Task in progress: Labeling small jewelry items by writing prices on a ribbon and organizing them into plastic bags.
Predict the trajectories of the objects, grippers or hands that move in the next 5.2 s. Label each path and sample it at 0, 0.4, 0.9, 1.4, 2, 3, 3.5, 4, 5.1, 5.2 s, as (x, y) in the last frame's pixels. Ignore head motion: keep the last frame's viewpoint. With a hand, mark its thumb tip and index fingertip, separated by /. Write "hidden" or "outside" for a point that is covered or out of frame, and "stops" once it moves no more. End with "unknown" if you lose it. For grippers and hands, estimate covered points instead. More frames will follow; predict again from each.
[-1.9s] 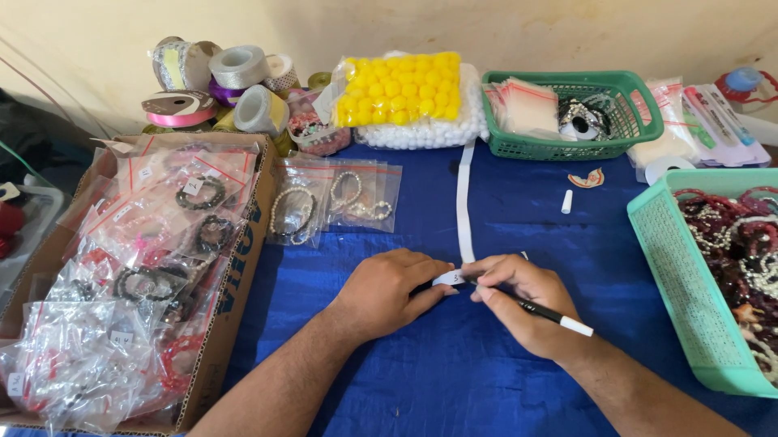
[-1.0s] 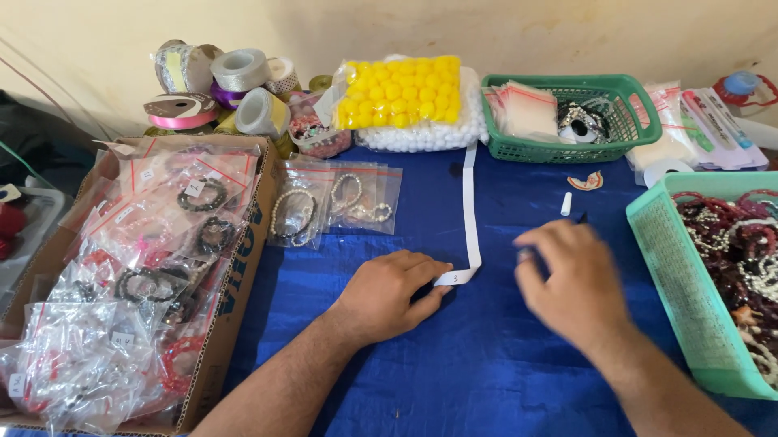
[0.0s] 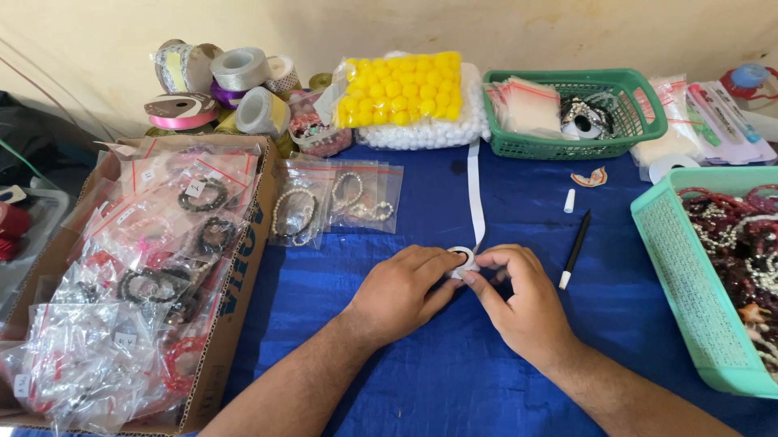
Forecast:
white label tape roll: (459, 262) (460, 260) (454, 256) (444, 251) stops
clear bag with thin pearl bracelet: (349, 191) (349, 191) (349, 191) (349, 191) (363, 193) (459, 299) (458, 300) (441, 241) (211, 196) (211, 196)
left hand: (456, 287)/(461, 259) (452, 285)/(458, 260) (451, 279)/(455, 256) (419, 261)/(423, 233) (366, 207)/(360, 198) (452, 274)/(466, 278) (461, 291)/(468, 281) (431, 233)/(433, 229) (398, 193)/(400, 176) (429, 259)/(439, 237)
right hand: (467, 281)/(479, 262) (471, 274)/(482, 258) (474, 276)/(479, 269) (479, 269)/(489, 259) (486, 268)/(492, 263) (482, 279)/(478, 276) (477, 284)/(489, 269) (504, 270)/(511, 248) (545, 232)/(566, 225) (554, 236)/(579, 225)

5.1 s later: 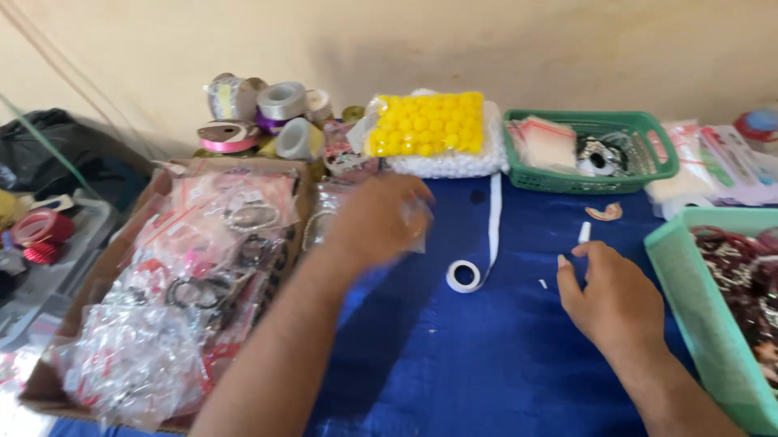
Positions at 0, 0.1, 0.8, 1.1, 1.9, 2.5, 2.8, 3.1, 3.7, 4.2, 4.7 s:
black marker with white end: hidden hidden (502, 277) (512, 285) (556, 307) (548, 339) (546, 339) (544, 339) (548, 340) (548, 340) (587, 273)
white label tape roll: (463, 276) (463, 276) (472, 310) (477, 310) (476, 308) stops
left hand: (423, 219)/(425, 203) (448, 282)/(459, 262) (472, 333)/(470, 309) (476, 329)/(477, 307) (475, 325)/(479, 301) stops
right hand: (561, 263)/(582, 257) (570, 267)/(595, 257) (491, 329)/(487, 301) (497, 330)/(494, 302) (521, 317)/(533, 297) (506, 329)/(503, 319) (505, 327)/(502, 319) (503, 327)/(502, 319) (504, 323)/(508, 323) (507, 327)/(508, 325) (582, 258)/(589, 234)

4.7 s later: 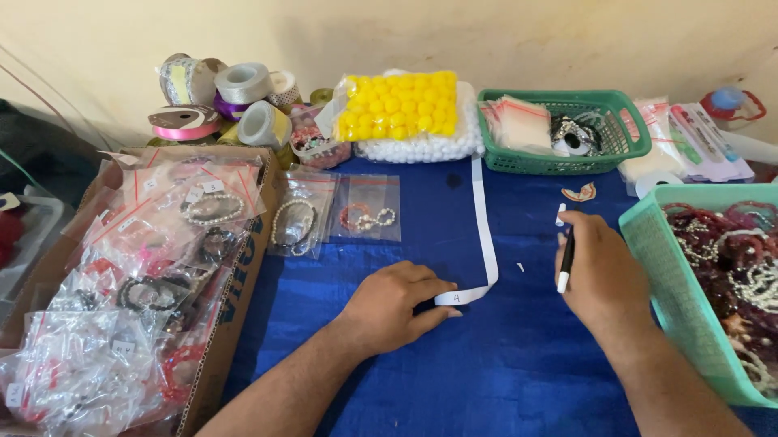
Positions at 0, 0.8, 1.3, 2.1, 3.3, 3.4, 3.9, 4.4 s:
black marker with white end: (566, 257) (587, 264) stops
white label tape roll: (450, 299) (453, 290) (455, 281) (455, 270) (445, 255) stops
clear bag with chunky silver bead bracelet: (373, 216) (373, 216) (373, 216) (373, 216) (415, 244) (427, 257) (466, 308) (468, 315)
left hand: (452, 317)/(453, 292) (451, 306)/(452, 283) (448, 305)/(461, 276) (449, 292)/(459, 269) (371, 218)/(396, 224) (394, 232)/(407, 238) (446, 282)/(455, 282) (456, 301)/(453, 284)
right hand: (561, 241)/(567, 217) (480, 291)/(489, 281) (462, 295)/(471, 278) (471, 289)/(478, 283) (490, 294)/(498, 289) (496, 298)/(500, 292) (491, 294)/(488, 293) (484, 304)/(498, 284)

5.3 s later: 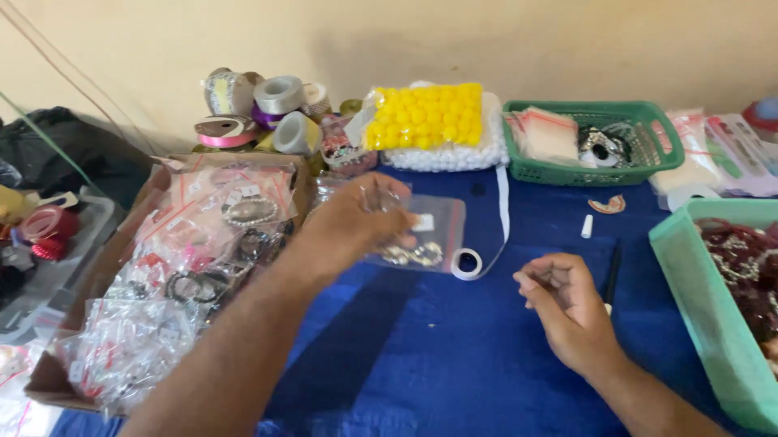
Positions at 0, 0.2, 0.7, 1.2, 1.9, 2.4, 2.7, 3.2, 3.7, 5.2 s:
black marker with white end: (611, 277) (611, 277) (611, 277) (604, 299) (503, 286) (515, 286) (542, 289) (553, 325) (561, 347) (553, 344)
white label tape roll: (467, 263) (467, 263) (467, 263) (466, 268) (479, 321) (483, 316) (480, 314) (477, 313) stops
clear bag with chunky silver bead bracelet: (416, 239) (291, 209) (243, 211) stops
left hand: (410, 217)/(405, 197) (277, 185)/(275, 166) (211, 174)/(204, 117) (446, 283)/(468, 268) (479, 357)/(473, 319) (475, 333)/(474, 308) (476, 334)/(475, 307) (473, 330)/(474, 305) stops
right hand: (526, 287)/(535, 266) (525, 294)/(530, 274) (520, 283)/(528, 270) (606, 271)/(622, 260) (500, 337)/(497, 308) (508, 335)/(512, 314) (556, 319)/(536, 273) (537, 309)/(500, 305) (506, 327)/(506, 321) (500, 320)/(504, 320)

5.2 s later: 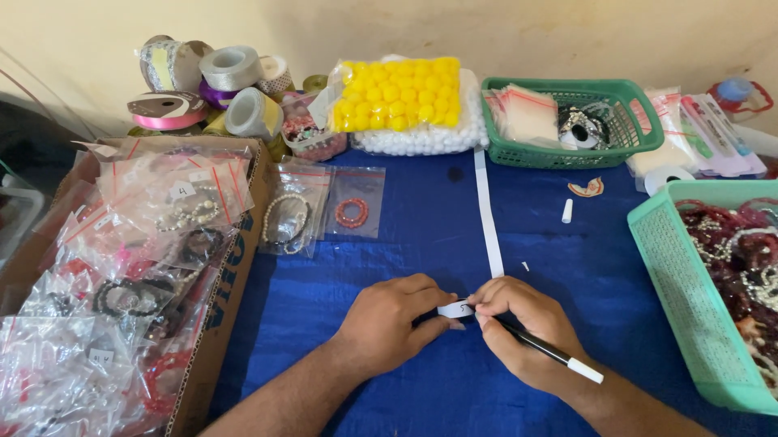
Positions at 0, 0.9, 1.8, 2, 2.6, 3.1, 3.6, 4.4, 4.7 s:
black marker with white end: (537, 344) (576, 272) (595, 275) stops
white label tape roll: (453, 311) (452, 309) (456, 292) (455, 291) (441, 268) (445, 261) stops
clear bag with red bead bracelet: (353, 211) (353, 211) (353, 211) (353, 211) (353, 211) (353, 211) (382, 218) (455, 328) (456, 326)
left hand: (453, 328)/(453, 302) (453, 329)/(450, 302) (449, 319)/(454, 290) (451, 315)/(455, 286) (439, 292)/(445, 272) (426, 278)/(423, 243) (385, 237)/(378, 234) (443, 302)/(442, 276) (440, 298)/(447, 278)
right hand: (482, 318)/(487, 319) (601, 269)/(584, 230) (460, 308)/(470, 282) (460, 305)/(471, 286) (478, 289)/(488, 282) (483, 285)/(494, 269) (479, 293)/(491, 280) (487, 308)/(484, 308) (481, 307)/(478, 307)

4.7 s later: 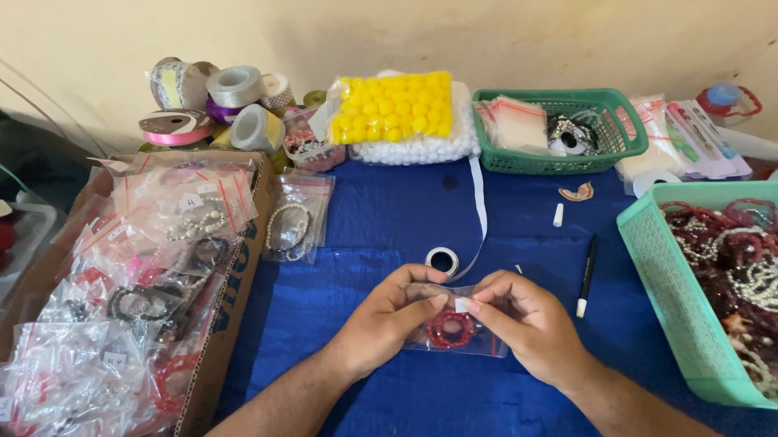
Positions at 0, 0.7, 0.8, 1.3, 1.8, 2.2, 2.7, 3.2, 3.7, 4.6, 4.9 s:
white label tape roll: (441, 262) (441, 262) (441, 262) (441, 262) (441, 262) (441, 262) (448, 261) (440, 276) (443, 284) (454, 298) (453, 296)
clear bag with red bead bracelet: (452, 327) (439, 327) (422, 329) (196, 187) (213, 177) stops
left hand: (436, 299)/(443, 280) (435, 308)/(431, 281) (417, 310)/(415, 280) (189, 167)/(176, 143) (207, 179)/(192, 151) (300, 108)/(286, 110) (437, 292)/(447, 262) (441, 301)/(439, 280) (439, 304)/(439, 285) (444, 316)/(447, 291) (445, 314)/(447, 289)
right hand: (476, 308)/(474, 308) (483, 305)/(485, 284) (496, 296)/(497, 278) (494, 292)/(493, 279) (491, 296)/(488, 284) (480, 295)/(480, 290) (477, 288)/(470, 258) (481, 292)/(487, 284) (484, 299)/(488, 276) (474, 313)/(473, 282) (573, 239)/(590, 226)

